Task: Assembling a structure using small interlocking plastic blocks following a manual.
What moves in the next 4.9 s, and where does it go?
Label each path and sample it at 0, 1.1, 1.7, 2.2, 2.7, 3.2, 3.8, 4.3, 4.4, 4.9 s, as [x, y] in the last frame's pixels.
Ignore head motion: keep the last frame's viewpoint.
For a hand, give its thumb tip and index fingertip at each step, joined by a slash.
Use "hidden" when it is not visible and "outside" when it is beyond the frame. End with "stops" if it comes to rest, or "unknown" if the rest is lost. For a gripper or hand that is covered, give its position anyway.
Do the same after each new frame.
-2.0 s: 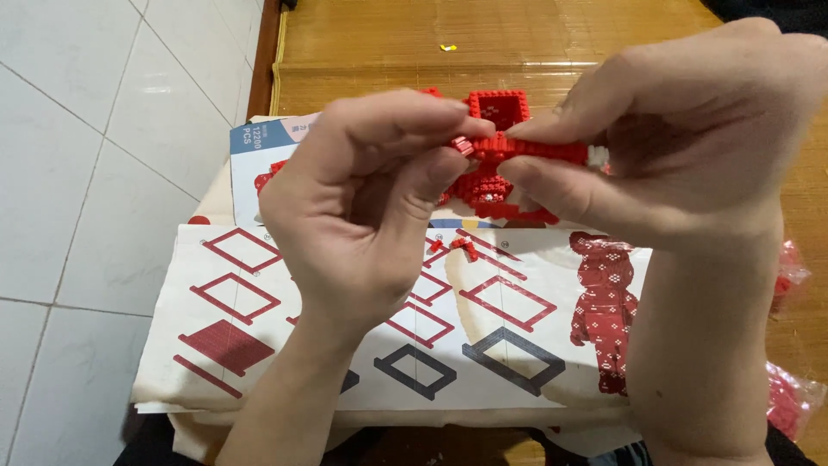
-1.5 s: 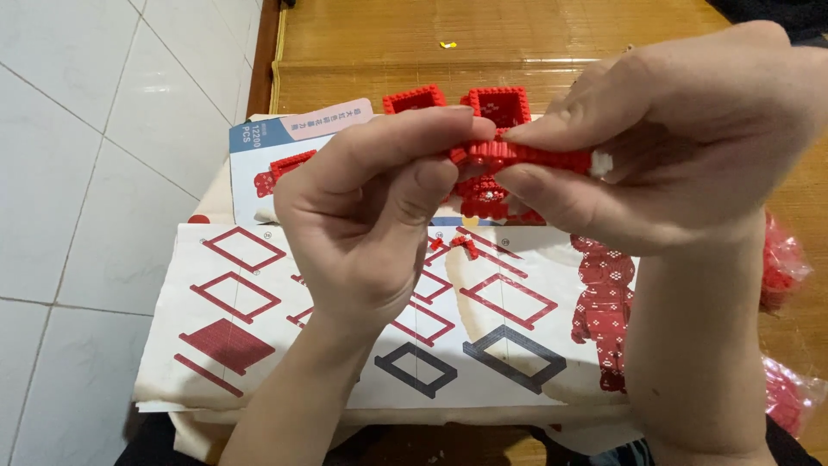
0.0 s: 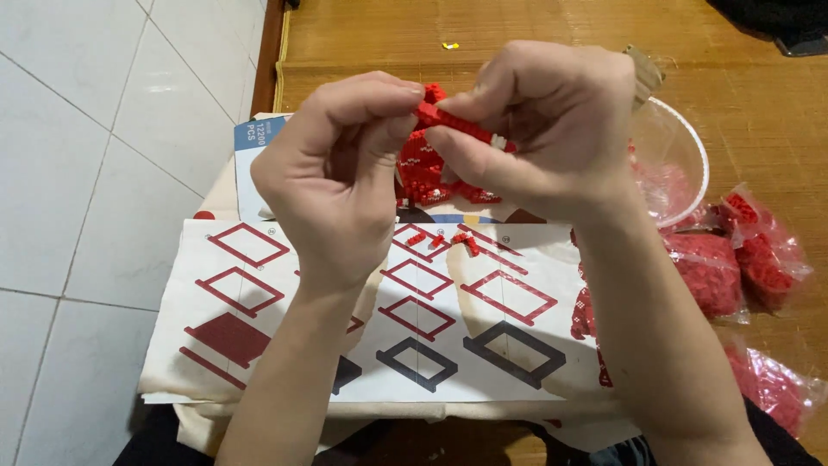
U-shaped red block frame: [459, 140] [468, 174] [470, 202] [398, 277] [402, 278] [404, 276] [401, 269] stops
cream stick-shaped tool: hidden [294, 219] [294, 219] [367, 242] [373, 242] [378, 233] [372, 236] [389, 222] [393, 226] [386, 225]
left hand: [402, 106]/[413, 99] [467, 167]/[440, 188] [370, 180]/[374, 145] [341, 244]/[334, 225] [347, 247]/[347, 247] [348, 240]/[347, 244] [351, 234]/[351, 241] [369, 237]/[370, 236] [372, 238]/[372, 237] [366, 232]/[367, 237]
right hand: [430, 127]/[469, 130] [484, 166]/[478, 155] [480, 191]/[477, 145] [398, 248]/[401, 245] [406, 253]/[406, 246] [406, 255]/[406, 247] [411, 249]/[407, 236] [431, 286]/[420, 261] [430, 286]/[422, 265] [427, 280]/[421, 265]

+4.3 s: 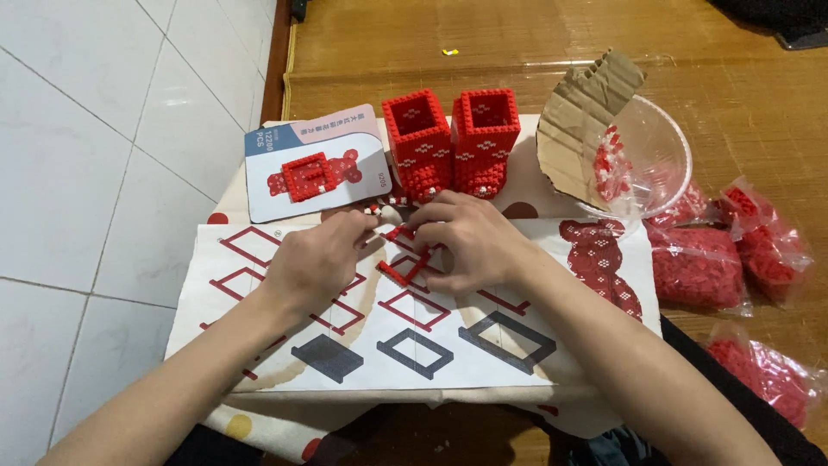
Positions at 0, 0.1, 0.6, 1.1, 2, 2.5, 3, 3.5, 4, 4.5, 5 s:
U-shaped red block frame: [404, 259] [404, 260] [402, 259] [402, 260] [417, 107] stops
left hand: [368, 232]/[369, 232] [371, 233]/[371, 233] [365, 228]/[367, 233] [356, 225]/[357, 225] [352, 234]/[356, 223] [348, 234]/[357, 223] [350, 235]/[358, 223] [350, 234]/[357, 223] [355, 232]/[361, 221] [352, 227]/[354, 225] [358, 237]/[363, 230]
right hand: [426, 276]/[416, 254] [425, 277]/[418, 258] [423, 271]/[417, 258] [418, 276]/[418, 266] [422, 134]/[413, 49] [439, 134]/[418, 31] [482, 147]/[447, 106] [470, 173]/[434, 116] [565, 327]/[577, 353] unknown

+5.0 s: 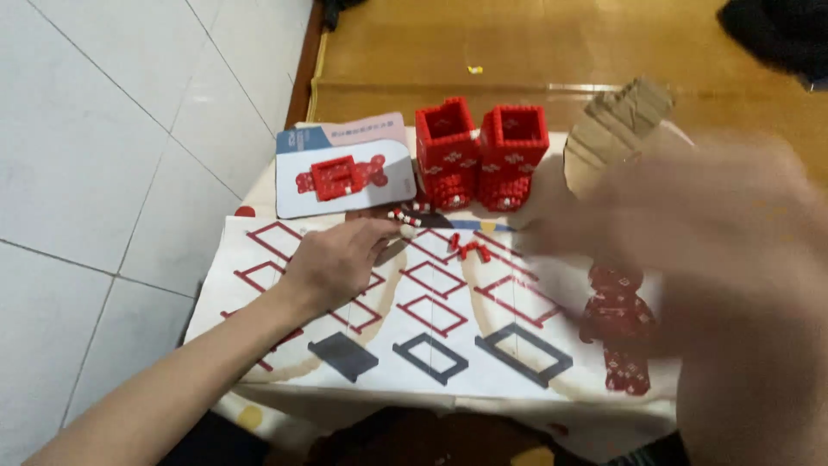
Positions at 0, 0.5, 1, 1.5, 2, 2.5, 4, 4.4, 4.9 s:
U-shaped red block frame: [450, 120] [450, 120] [452, 124] [452, 134] [416, 272] [412, 270] [419, 268] [419, 267] [426, 266]
cream stick-shaped tool: [405, 230] hidden hidden hidden [371, 245] hidden [387, 267] [423, 245] [435, 269]
left hand: [389, 244]/[395, 239] [402, 267]/[409, 258] [401, 255]/[407, 247] [403, 254]/[406, 247] [344, 235]/[348, 229] [407, 293]/[405, 238] [375, 267]/[376, 268] [402, 254]/[406, 251] [416, 276]/[414, 273]
right hand: [528, 215]/[531, 208] [494, 174]/[466, 77] [488, 176]/[471, 109] [467, 175]/[443, 72] [440, 292]/[415, 213] [432, 290]/[416, 249] [436, 288]/[424, 243] [439, 287]/[436, 225] [433, 288]/[439, 223]

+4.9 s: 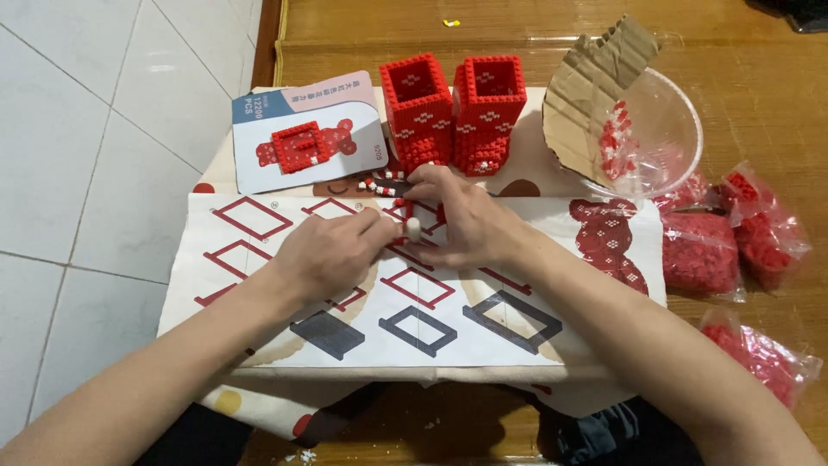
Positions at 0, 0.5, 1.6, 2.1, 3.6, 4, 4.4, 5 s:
U-shaped red block frame: [401, 227] [388, 228] stops
square red block frame: [300, 146] [300, 146] [298, 140] [359, 107] [349, 43] [309, 149] [314, 141] [314, 141]
cream stick-shaped tool: [410, 229] [381, 225] [340, 247] stops
left hand: [391, 239]/[388, 236] [361, 233]/[364, 232] [305, 171]/[277, 106] [356, 152]/[307, 46] [356, 85]/[327, 36] [314, 145]/[322, 94] [351, 201]/[356, 180] [326, 158]/[332, 148]
right hand: [409, 250]/[411, 179] [420, 251]/[410, 177] [416, 230]/[407, 170] [417, 229]/[411, 171] [405, 253]/[394, 165] [403, 257]/[392, 164] [414, 243]/[392, 164] [428, 229]/[424, 178]

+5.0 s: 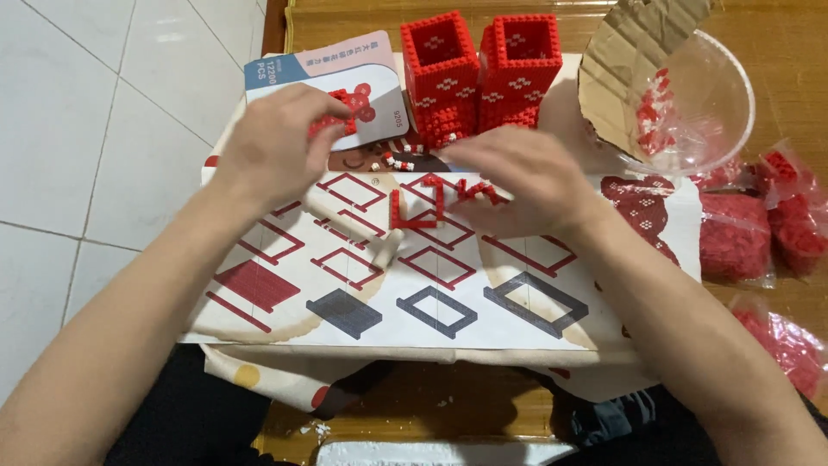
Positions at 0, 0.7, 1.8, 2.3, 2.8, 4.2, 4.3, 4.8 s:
clear plastic bag of red and white blocks: [660, 114] [660, 114] [660, 114] [660, 114] [664, 119] [686, 100] [675, 106] [671, 110]
left hand: [343, 132]/[349, 122] [465, 175]/[485, 157] [456, 188]/[469, 180] [582, 107]/[645, 89] [650, 78]/[647, 86] [689, 83]/[673, 90] [669, 71]/[660, 84] [429, 157]/[442, 156]
right hand: [452, 209]/[449, 154] [682, 32]/[677, 16] [501, 168]/[505, 163] [713, 57]/[726, 20] [754, 65]/outside [786, 9]/[747, 15] [750, 25]/[742, 27] [550, 106]/[563, 90]

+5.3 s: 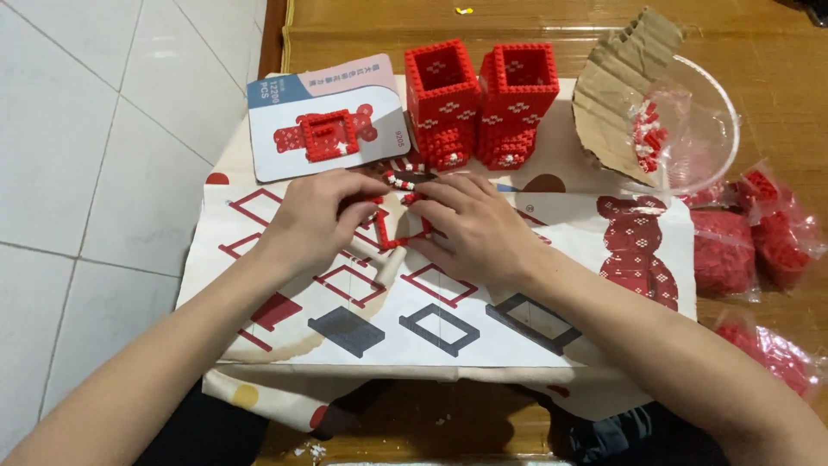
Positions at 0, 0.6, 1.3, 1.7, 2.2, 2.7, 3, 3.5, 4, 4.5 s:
U-shaped red block frame: [399, 227] [476, 153] [500, 162] [501, 165] [519, 174] [525, 177] [523, 176] stops
left hand: [374, 200]/[389, 187] [477, 114]/[491, 93] [492, 141]/[508, 121] [493, 146]/[508, 129] [511, 160]/[524, 142] [515, 168]/[521, 152] [514, 170]/[521, 151] [508, 170]/[515, 154] [507, 170]/[515, 154] [502, 160]/[511, 149]
right hand: [413, 241]/[412, 208] [475, 160]/[494, 118] [494, 161]/[513, 115] [498, 169]/[516, 123] [520, 184]/[536, 134] [531, 202]/[547, 153] [530, 198]/[547, 151] [527, 202]/[546, 155] [525, 199]/[542, 152] [515, 194]/[538, 153]

